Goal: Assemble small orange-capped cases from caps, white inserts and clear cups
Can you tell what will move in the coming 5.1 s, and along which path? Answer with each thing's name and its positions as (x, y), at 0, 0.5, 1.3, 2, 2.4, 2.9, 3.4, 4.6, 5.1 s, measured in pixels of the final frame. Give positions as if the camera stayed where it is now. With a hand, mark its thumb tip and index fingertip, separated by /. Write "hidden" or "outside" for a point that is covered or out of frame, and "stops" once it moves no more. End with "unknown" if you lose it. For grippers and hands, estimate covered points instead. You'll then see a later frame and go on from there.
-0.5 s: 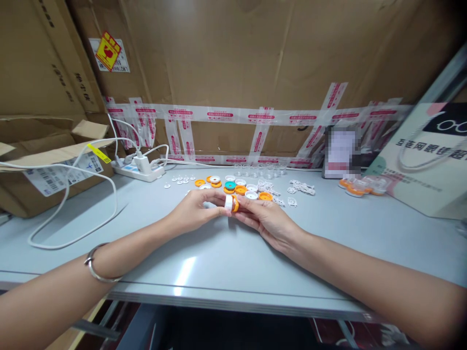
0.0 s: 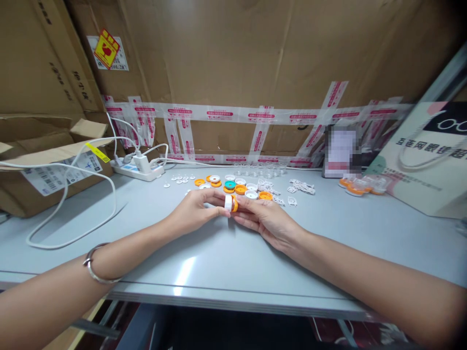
left hand: (230, 212)/(232, 204) (230, 213)/(231, 205) (229, 217)/(227, 209) (227, 214)/(222, 209) (229, 214)/(221, 210) (230, 216)/(238, 195) (226, 211)/(237, 200) (224, 214)/(229, 207) (223, 213)/(227, 210)
right hand: (236, 197)/(232, 202) (236, 199)/(230, 203) (231, 204)/(229, 210) (226, 210)/(225, 212) (224, 208)/(226, 214) (235, 198)/(226, 198) (238, 199)/(234, 200) (237, 218)/(233, 207) (235, 219)/(233, 211)

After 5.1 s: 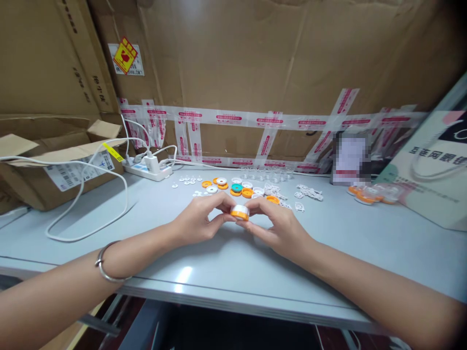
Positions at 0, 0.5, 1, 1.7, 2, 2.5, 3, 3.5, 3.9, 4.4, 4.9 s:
orange cap: (240, 215) (238, 204) (243, 203) (243, 207) (244, 209) (260, 200) (267, 210) (265, 210) (259, 203) (263, 211) (263, 210)
round white cap insert: (240, 209) (238, 198) (240, 201) (238, 207) (239, 209) (255, 196) (261, 210) (259, 209) (254, 202) (258, 208) (258, 206)
left hand: (233, 216)/(237, 212) (230, 208)/(234, 202) (236, 207)/(237, 205) (235, 214)/(242, 201) (236, 218)/(243, 205) (254, 204)/(262, 191) (256, 218)/(265, 204) (254, 217)/(261, 211) (246, 210)/(256, 200) (254, 217)/(261, 204) (256, 216)/(260, 201)
right hand: (244, 222)/(243, 214) (241, 209)/(236, 203) (247, 200)/(242, 198) (245, 205)/(241, 205) (246, 208)/(242, 209) (264, 194)/(260, 193) (270, 207)/(264, 208) (270, 209)/(259, 207) (274, 212)/(260, 203) (268, 207)/(260, 207) (270, 205)/(260, 205)

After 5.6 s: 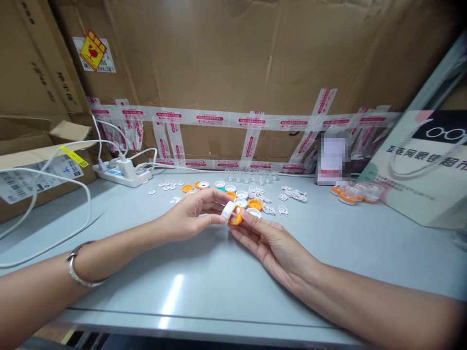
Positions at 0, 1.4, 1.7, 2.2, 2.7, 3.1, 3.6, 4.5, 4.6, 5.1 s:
orange cap: (236, 216) (236, 218) (236, 219) (235, 216) (233, 230) (232, 232) (232, 222) (227, 237) stops
round white cap insert: (228, 211) (229, 215) (231, 217) (230, 215) (228, 226) (232, 224) (232, 216) (227, 231) stops
left hand: (227, 220)/(233, 205) (227, 227)/(230, 211) (225, 224)/(233, 215) (227, 224)/(233, 212) (224, 229)/(236, 226) (225, 237)/(239, 223) (222, 224)/(234, 216) (218, 234)/(223, 234) stops
right hand: (243, 211)/(235, 211) (241, 214)/(235, 217) (241, 214)/(234, 217) (242, 216)/(236, 216) (236, 222)/(231, 229) (237, 220)/(230, 220) (241, 211)/(233, 230) (237, 234)/(225, 236) (235, 234)/(227, 239) (242, 219)/(232, 219)

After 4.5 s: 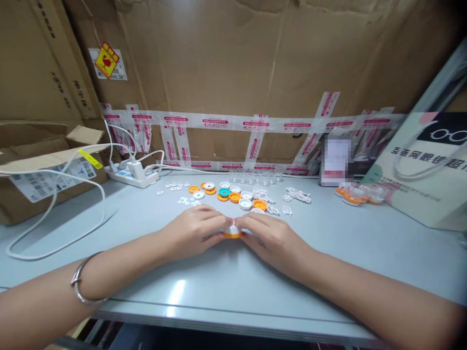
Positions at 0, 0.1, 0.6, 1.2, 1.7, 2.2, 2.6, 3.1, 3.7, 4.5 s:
white lens holder stem: hidden hidden hidden (287, 198) (259, 179) (234, 204) (224, 201) (224, 196) (230, 200) (236, 208)
small white lens basket: (287, 210) (287, 210) (287, 210) (287, 210) (287, 210) (287, 210) (287, 210) (290, 200) (282, 194) (242, 195)
left hand: (225, 232)/(230, 232) (224, 232)/(229, 232) (223, 234)/(229, 234) (221, 229)/(225, 228) (227, 218)/(233, 190) (232, 218)/(237, 192) (223, 209)/(233, 187) (220, 208)/(229, 186) (222, 208)/(236, 189) (231, 219)/(247, 197)
right hand: (244, 232)/(233, 234) (241, 232)/(234, 237) (248, 218)/(238, 218) (285, 199)/(284, 201) (261, 176)/(264, 186) (240, 198)/(237, 210) (283, 200)/(285, 200) (278, 206)/(283, 207) (271, 206)/(275, 213) (243, 205)/(237, 208)

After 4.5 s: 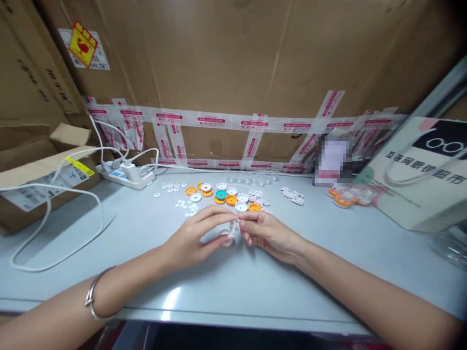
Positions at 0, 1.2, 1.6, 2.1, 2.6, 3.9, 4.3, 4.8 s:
white lens holder stem: (232, 228) (231, 237) (233, 239) (235, 235) (233, 232) (233, 232) (233, 235) (230, 236)
small white lens basket: (238, 224) (234, 236) (236, 235) (238, 234) (235, 232) (235, 232) (235, 234) (232, 236)
left hand: (227, 237)/(243, 219) (232, 244)/(238, 229) (235, 244)/(240, 230) (235, 243)/(240, 227) (233, 238)/(244, 222) (234, 240)/(245, 223) (232, 240)/(243, 224) (236, 244)/(241, 228)
right hand: (239, 225)/(233, 224) (238, 234)/(234, 231) (233, 240)/(235, 233) (242, 236)/(237, 229) (241, 230)/(237, 220) (238, 230)/(239, 221) (240, 232)/(237, 226) (239, 237)/(235, 228)

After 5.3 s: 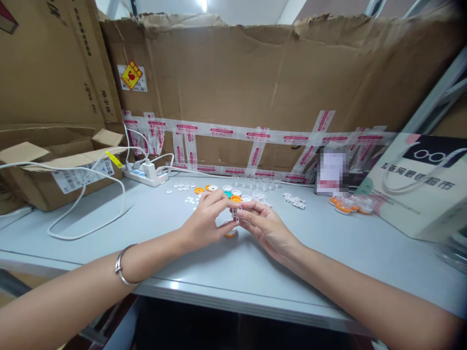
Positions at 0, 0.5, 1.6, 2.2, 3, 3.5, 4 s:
white lens holder stem: (235, 214) (239, 209) (239, 202) (227, 190) (233, 190) stops
small white lens basket: (238, 209) (241, 208) (240, 201) (227, 189) (232, 187) (234, 190) (235, 191)
small white lens basket: hidden hidden hidden (268, 204) (242, 187) (240, 193) (240, 194)
left hand: (238, 221)/(241, 211) (242, 220)/(239, 209) (240, 201)/(242, 196) (231, 189)/(232, 187) (234, 191)/(236, 183) (236, 192)/(238, 187) (238, 197)/(240, 189)
right hand: (240, 212)/(241, 207) (241, 212)/(244, 208) (252, 198)/(253, 200) (268, 208)/(267, 204) (247, 184)/(245, 178) (244, 187)/(241, 188) (245, 200)/(239, 192)

